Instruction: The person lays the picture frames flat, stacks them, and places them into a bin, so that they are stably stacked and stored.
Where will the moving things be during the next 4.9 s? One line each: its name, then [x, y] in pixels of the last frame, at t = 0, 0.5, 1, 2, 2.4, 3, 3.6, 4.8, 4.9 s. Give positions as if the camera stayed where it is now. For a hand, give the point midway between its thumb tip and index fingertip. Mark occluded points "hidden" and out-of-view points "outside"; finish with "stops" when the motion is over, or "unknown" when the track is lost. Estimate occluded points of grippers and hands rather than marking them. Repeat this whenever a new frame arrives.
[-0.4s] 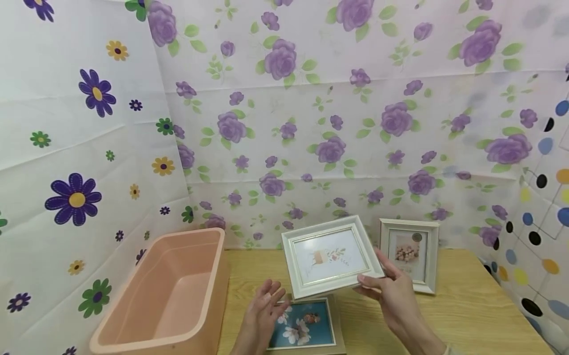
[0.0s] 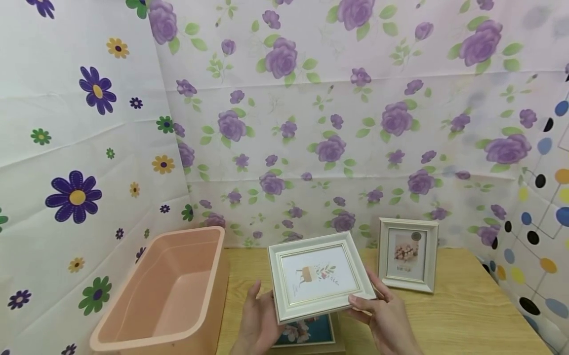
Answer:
white picture frame with deer print: [319, 275] [319, 284] [313, 293] [300, 302] [299, 306] [298, 311] stops
left hand: [274, 273] [270, 278] [274, 295] [266, 309] [267, 314] [266, 317] stops
right hand: [353, 277] [350, 286] [342, 296] [329, 312] [328, 317] [326, 323] [325, 324] [384, 283] [392, 276]

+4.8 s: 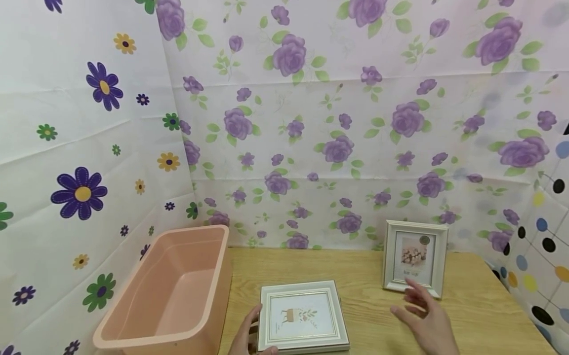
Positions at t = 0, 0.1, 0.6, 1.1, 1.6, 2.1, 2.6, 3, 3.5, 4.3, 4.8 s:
white picture frame with pink bouquet print: [415, 258] [415, 258] [415, 258] [415, 258] [415, 259] [413, 260] [410, 258] [404, 253] [396, 247] [361, 271] [339, 293]
left hand: [266, 318] [266, 318] [267, 319] [266, 319] [266, 320] [266, 321] [266, 320] [266, 320] [266, 319] [288, 290] [293, 283]
right hand: [390, 288] [399, 280] [432, 247] [430, 232] [424, 234] [425, 234] [427, 238] [430, 241] [427, 251] [395, 280] [379, 295]

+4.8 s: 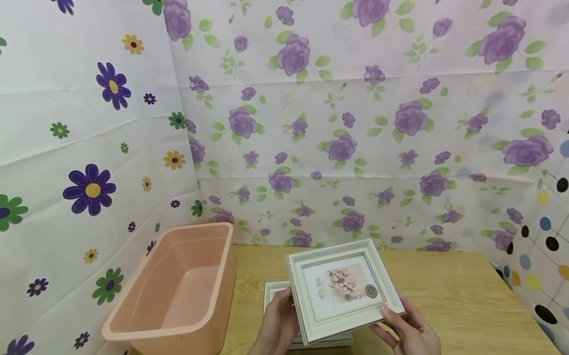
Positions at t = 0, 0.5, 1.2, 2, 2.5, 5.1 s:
white picture frame with pink bouquet print: [342, 289] [336, 293] [318, 297] [304, 301] [302, 304] [303, 307]
left hand: [297, 280] [288, 286] [284, 305] [270, 307] [269, 310] unknown
right hand: [382, 292] [373, 296] [350, 299] [333, 311] [331, 313] [344, 321]

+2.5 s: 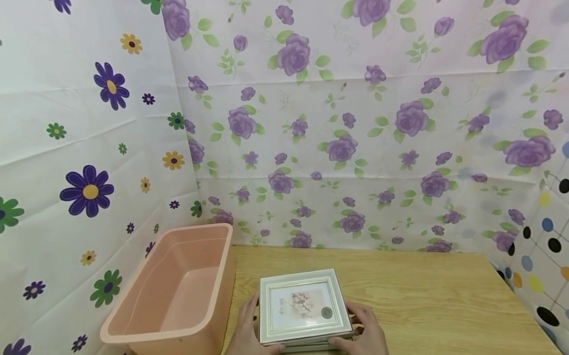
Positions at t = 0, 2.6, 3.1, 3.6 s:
pink plastic bin: [179, 286] hidden hidden [218, 265]
right hand: [331, 315] [344, 322] stops

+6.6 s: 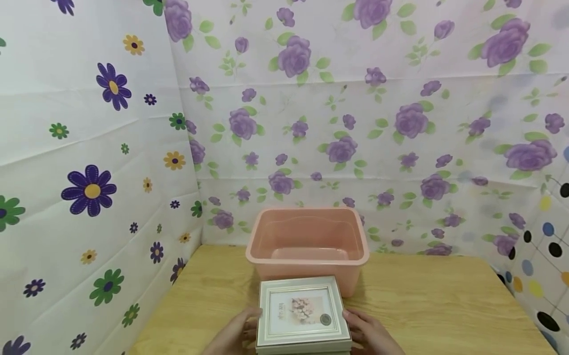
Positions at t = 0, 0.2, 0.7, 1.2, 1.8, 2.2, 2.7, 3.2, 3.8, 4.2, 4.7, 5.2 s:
white picture frame with deer print: hidden hidden hidden hidden hidden hidden [315, 290] [311, 243] [307, 238] [307, 243] [307, 247] hidden
white picture frame with pink bouquet print: [301, 311] [301, 310] [307, 313] [310, 318] [311, 327] [312, 314] [313, 267] [310, 218] [307, 217] [307, 223] [307, 229] hidden
gold picture frame with blue floral print: hidden hidden hidden hidden hidden hidden [313, 323] [310, 258] [307, 250] [307, 252] [307, 255] hidden
left hand: [264, 311] [268, 312] [270, 309] [270, 312] [256, 318] [247, 298] [247, 255] [260, 212] [268, 213] [273, 219] [277, 235] unknown
right hand: [340, 308] [339, 307] [340, 303] [348, 305] [357, 312] [358, 290] [364, 246] [347, 205] [335, 208] [332, 222] [333, 231] unknown

